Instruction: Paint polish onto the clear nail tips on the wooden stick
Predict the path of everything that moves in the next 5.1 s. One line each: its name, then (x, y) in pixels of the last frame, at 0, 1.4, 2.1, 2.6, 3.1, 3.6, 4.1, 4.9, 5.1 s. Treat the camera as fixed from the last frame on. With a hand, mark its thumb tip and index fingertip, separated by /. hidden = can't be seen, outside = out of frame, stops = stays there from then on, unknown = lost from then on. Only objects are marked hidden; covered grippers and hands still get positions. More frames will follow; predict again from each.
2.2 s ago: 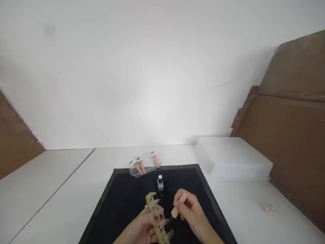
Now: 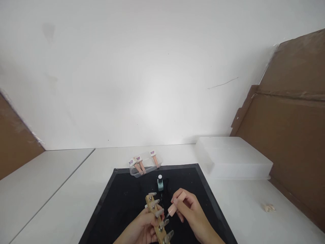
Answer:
wooden stick with clear nail tips: (158, 221) (158, 221) (157, 220) (156, 219) (156, 219) (157, 220) (157, 221) (151, 208) (150, 205)
nail polish brush with pink handle: (176, 205) (176, 204) (175, 212) (177, 214) (178, 212) (180, 208) (178, 208) (176, 195) (175, 197)
left hand: (157, 224)/(160, 211) (159, 230)/(163, 216) (159, 225)/(163, 213) (158, 225)/(163, 212) (159, 226)/(162, 212) (158, 225)/(161, 212) (158, 224)/(161, 212) (157, 206)/(156, 204) (157, 204)/(155, 201)
right hand: (172, 196)/(174, 205) (171, 195)/(175, 203) (170, 207)/(173, 216) (173, 211)/(173, 220) (175, 208)/(176, 220) (175, 201)/(181, 218) (173, 203)/(177, 214) (168, 196)/(168, 195) (168, 200)/(167, 199)

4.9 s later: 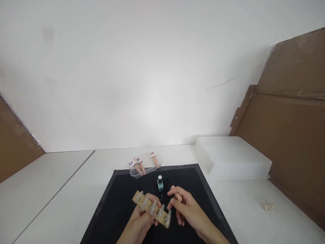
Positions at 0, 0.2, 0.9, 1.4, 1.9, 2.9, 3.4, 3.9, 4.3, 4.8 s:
nail polish brush with pink handle: (176, 196) (176, 197) (176, 196) (185, 186) (186, 183) (188, 204) (183, 212) (186, 202) (183, 212) (183, 216)
left hand: (158, 207)/(156, 204) (158, 205)/(156, 202) (165, 218)/(165, 207) (166, 222)/(167, 210) (162, 225)/(160, 210) (162, 219)/(161, 206) (164, 225)/(164, 209) (164, 226)/(164, 209) (167, 227)/(165, 210) (167, 226)/(165, 211)
right hand: (168, 197)/(168, 195) (168, 201)/(167, 199) (167, 202)/(168, 199) (179, 183)/(177, 184) (193, 176)/(182, 177) (183, 202)/(184, 210) (180, 214)/(179, 221) (182, 202)/(181, 210) (178, 216)/(178, 223) (180, 218)/(178, 224)

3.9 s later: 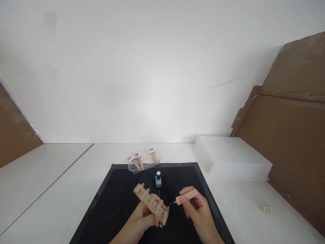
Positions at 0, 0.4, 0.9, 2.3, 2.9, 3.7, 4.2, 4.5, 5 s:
nail polish brush with pink handle: (185, 197) (182, 207) (182, 211) (185, 201) (182, 203) (185, 199) (185, 200) (181, 210) (180, 212)
left hand: (162, 220)/(162, 203) (164, 221)/(163, 204) (165, 220)/(163, 205) (167, 221)/(163, 207) (169, 219)/(165, 211) (169, 220)/(166, 213) (169, 220)/(166, 213) (171, 219)/(166, 211) (171, 218)/(166, 211)
right hand: (182, 197)/(180, 205) (177, 210)/(176, 217) (179, 213)/(176, 219) (179, 199)/(180, 210) (178, 201)/(179, 214) (182, 195)/(183, 208) (180, 196)/(181, 208) (175, 210)/(177, 221) (175, 212)/(177, 222)

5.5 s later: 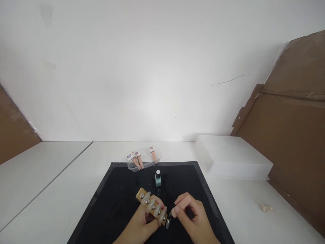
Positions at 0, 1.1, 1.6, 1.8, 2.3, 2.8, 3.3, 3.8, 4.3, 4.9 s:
nail polish brush with pink handle: (181, 207) (182, 205) (182, 207) (177, 216) (179, 213) (182, 206) (183, 202) (183, 201) (182, 200) (182, 203)
right hand: (175, 206)/(176, 215) (176, 204)/(178, 213) (176, 207)/(178, 215) (171, 218)/(172, 223) (174, 214)/(177, 224) (176, 203)/(178, 216) (178, 200)/(179, 211) (177, 198)/(177, 208) (176, 198)/(177, 209) (176, 201)/(177, 213)

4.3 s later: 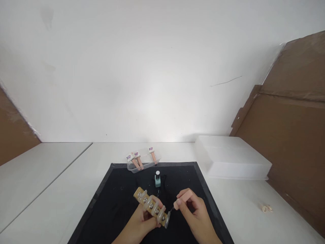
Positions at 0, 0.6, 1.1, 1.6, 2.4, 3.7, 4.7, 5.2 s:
nail polish brush with pink handle: (182, 200) (182, 203) (182, 202) (181, 203) (181, 208) (178, 214) (179, 211) (182, 206)
right hand: (177, 198)/(178, 209) (176, 201)/(177, 212) (177, 201)/(178, 209) (176, 200)/(177, 210) (174, 206)/(180, 221) (171, 217)/(173, 220) (173, 212)/(176, 221) (176, 206)/(178, 217)

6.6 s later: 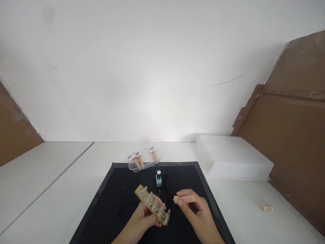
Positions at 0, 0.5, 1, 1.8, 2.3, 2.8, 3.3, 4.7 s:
nail polish brush with pink handle: (184, 199) (183, 201) (182, 204) (182, 208) (185, 200) stops
left hand: (160, 222)/(161, 208) (160, 220)/(161, 206) (159, 215)/(161, 202) (157, 215)/(160, 202) (157, 217)/(159, 205) (156, 221)/(161, 207) (156, 223)/(161, 208) (160, 223)/(164, 208)
right hand: (179, 201)/(177, 207) (177, 201)/(173, 202) (176, 205)/(173, 209) (178, 210)/(175, 215) (182, 199)/(178, 207) stops

